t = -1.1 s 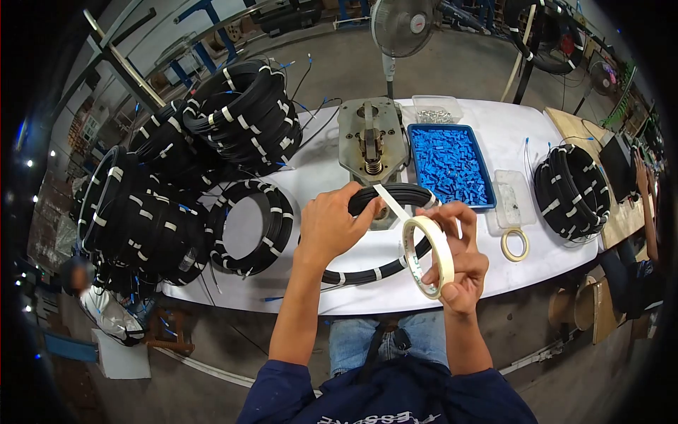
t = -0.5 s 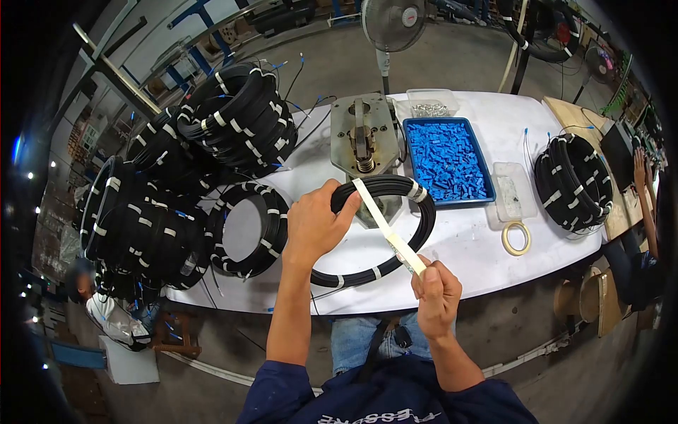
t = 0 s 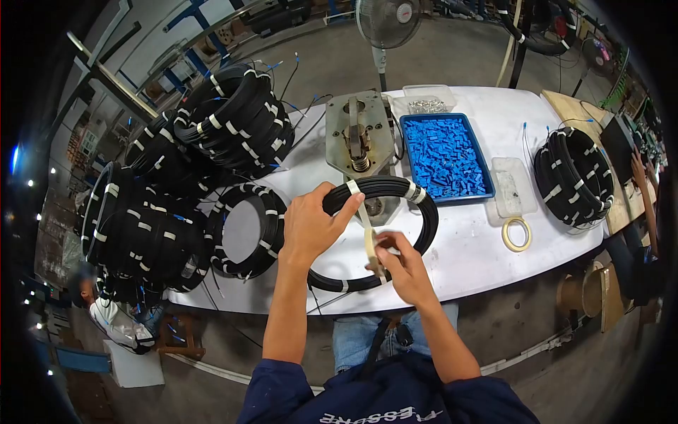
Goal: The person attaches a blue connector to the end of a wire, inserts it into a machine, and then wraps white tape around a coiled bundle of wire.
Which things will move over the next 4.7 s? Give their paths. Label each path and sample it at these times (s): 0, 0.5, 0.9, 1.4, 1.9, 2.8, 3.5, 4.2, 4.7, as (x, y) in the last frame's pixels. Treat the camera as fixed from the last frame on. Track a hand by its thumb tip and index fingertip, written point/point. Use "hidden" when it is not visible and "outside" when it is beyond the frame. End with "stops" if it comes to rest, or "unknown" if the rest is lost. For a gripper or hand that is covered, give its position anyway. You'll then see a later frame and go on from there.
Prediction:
black cable coil with white tape bands: (367, 233) (367, 237) (371, 238) (372, 238) (374, 241) (372, 243) (362, 248) (359, 247) (366, 245)
white masking tape roll: (374, 254) (373, 248) (372, 256) (360, 247) (357, 256) (389, 245) (377, 246) stops
left hand: (361, 195)/(337, 204) (363, 208)/(339, 202) (361, 207)/(341, 200) (361, 207)/(335, 206) (369, 215)/(334, 209) (354, 215)/(338, 207) (347, 219)/(330, 211) (380, 233)/(341, 221) (375, 216)/(346, 209)
right hand: (380, 250)/(381, 234) (364, 223)/(358, 228) (368, 225)/(359, 235) (366, 213)/(356, 217) (370, 214)/(357, 217) (357, 250)/(353, 240) (452, 240)/(435, 232) (466, 207)/(436, 207) (422, 221)/(435, 187)

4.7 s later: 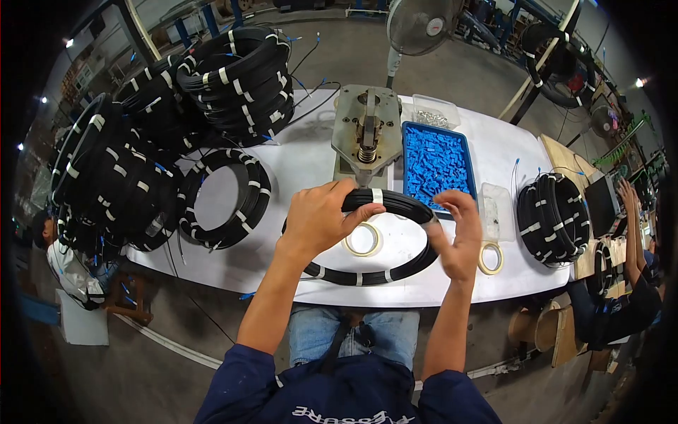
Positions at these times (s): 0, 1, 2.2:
black cable coil with white tape bands: (362, 236) (345, 233) (346, 241)
left hand: (379, 209)/(349, 195) (328, 219)/(316, 201) (320, 237)/(308, 227)
right hand: (425, 223)/(444, 195) (394, 228)/(401, 209) (388, 247)/(395, 234)

